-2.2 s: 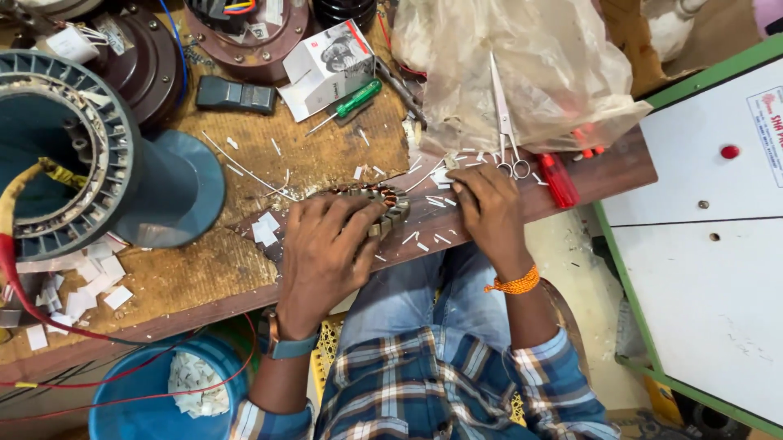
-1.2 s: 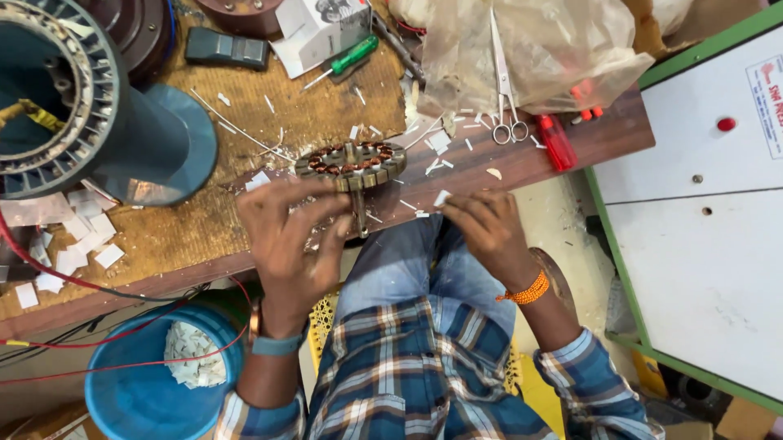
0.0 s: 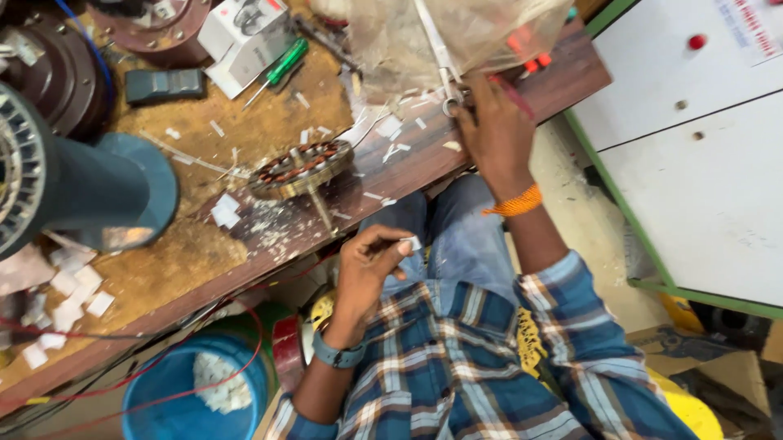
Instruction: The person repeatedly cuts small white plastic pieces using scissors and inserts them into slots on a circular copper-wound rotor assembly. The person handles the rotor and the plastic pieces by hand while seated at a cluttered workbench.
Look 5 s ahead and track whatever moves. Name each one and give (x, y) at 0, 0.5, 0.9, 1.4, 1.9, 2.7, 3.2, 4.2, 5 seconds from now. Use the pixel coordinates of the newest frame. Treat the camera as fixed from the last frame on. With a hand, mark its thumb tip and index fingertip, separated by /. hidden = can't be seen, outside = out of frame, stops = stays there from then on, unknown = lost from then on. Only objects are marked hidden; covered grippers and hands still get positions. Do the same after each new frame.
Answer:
steel scissors: (442, 59) (468, 191) (422, 271) (415, 266) (420, 265) (443, 238) (467, 225) (416, 264) (403, 285)
small white plastic piece: (412, 243) (405, 237) (399, 234) (390, 229) (389, 229) (416, 256) (398, 249) (359, 234) (369, 249)
left hand: (409, 244)/(409, 238) (399, 233)/(401, 228) (394, 227)/(395, 226) (385, 223)/(386, 222) (382, 220)/(385, 222) (408, 270)/(406, 254) (411, 272)/(412, 267) (357, 238)/(350, 213) (364, 246)/(366, 244)
right hand: (455, 110)/(471, 84) (473, 226)/(467, 192) (432, 335)/(403, 298) (423, 325)/(405, 297) (433, 318)/(421, 303) (420, 254)/(422, 241) (419, 263)/(422, 248) (417, 328)/(392, 292) (427, 344)/(400, 313)

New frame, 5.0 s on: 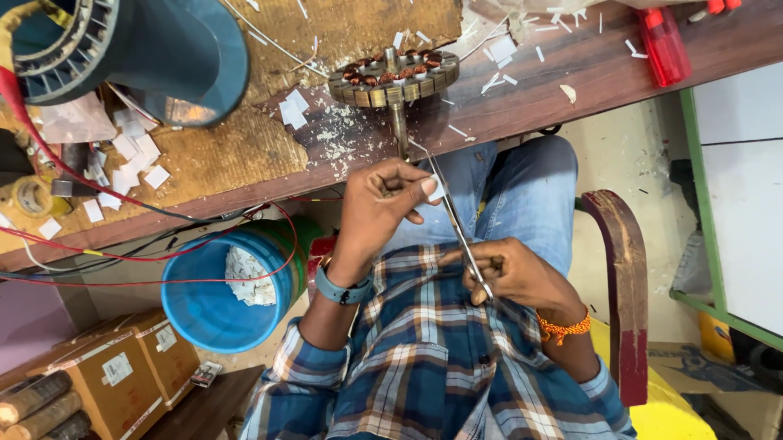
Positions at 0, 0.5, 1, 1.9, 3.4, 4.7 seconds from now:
steel scissors: (459, 235) (462, 234) (468, 233) (514, 183) (464, 233) outside
small white plastic piece: (434, 188) (438, 187) (444, 190) (439, 178) (443, 181) (432, 171)
left hand: (431, 184)/(432, 182) (433, 180)/(436, 179) (441, 183)/(442, 183) (431, 173)/(443, 161) (435, 177)/(439, 180) (420, 172)/(425, 169)
right hand: (465, 300)/(443, 262) (468, 298)/(446, 259) (475, 294)/(457, 266) (484, 247)/(476, 216) (459, 284)/(456, 270) (441, 175)/(442, 155)

